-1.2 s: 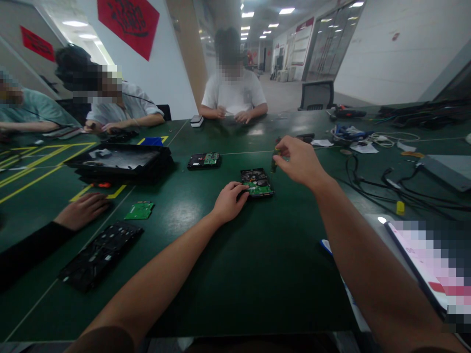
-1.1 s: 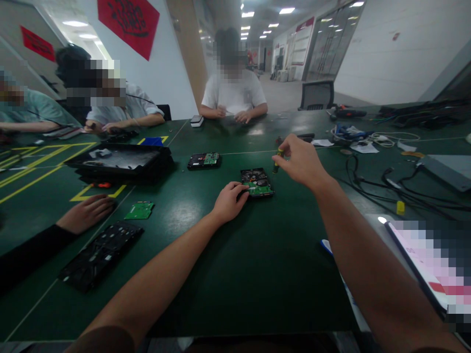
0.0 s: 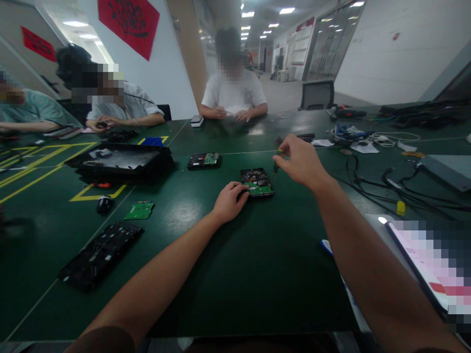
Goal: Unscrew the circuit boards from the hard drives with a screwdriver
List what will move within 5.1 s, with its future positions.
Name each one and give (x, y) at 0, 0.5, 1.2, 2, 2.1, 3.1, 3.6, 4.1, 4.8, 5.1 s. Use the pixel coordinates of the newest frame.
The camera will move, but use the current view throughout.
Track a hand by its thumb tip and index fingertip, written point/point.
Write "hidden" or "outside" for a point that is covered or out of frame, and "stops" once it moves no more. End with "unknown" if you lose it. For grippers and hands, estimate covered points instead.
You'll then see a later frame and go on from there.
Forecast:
right hand: (276, 156)/(277, 149) (275, 157)/(276, 150) (274, 158)/(275, 150) (275, 157)/(275, 150) (274, 156)/(276, 150) (272, 154)/(274, 153) (274, 153)/(275, 150) (269, 154)/(272, 159) (269, 156)/(274, 162) (266, 151)/(265, 161)

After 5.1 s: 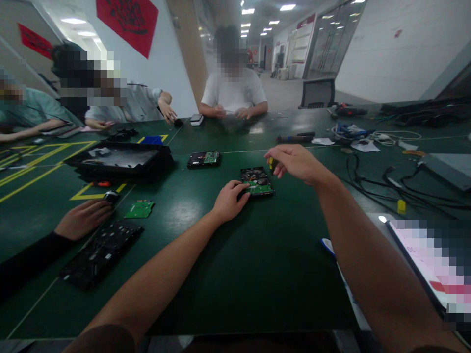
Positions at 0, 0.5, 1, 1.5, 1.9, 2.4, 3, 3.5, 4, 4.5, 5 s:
right hand: (266, 150)/(265, 160) (268, 152)/(270, 161) (270, 150)/(277, 160) (266, 149)/(265, 158) (270, 150)/(275, 155) (269, 149)/(274, 158) stops

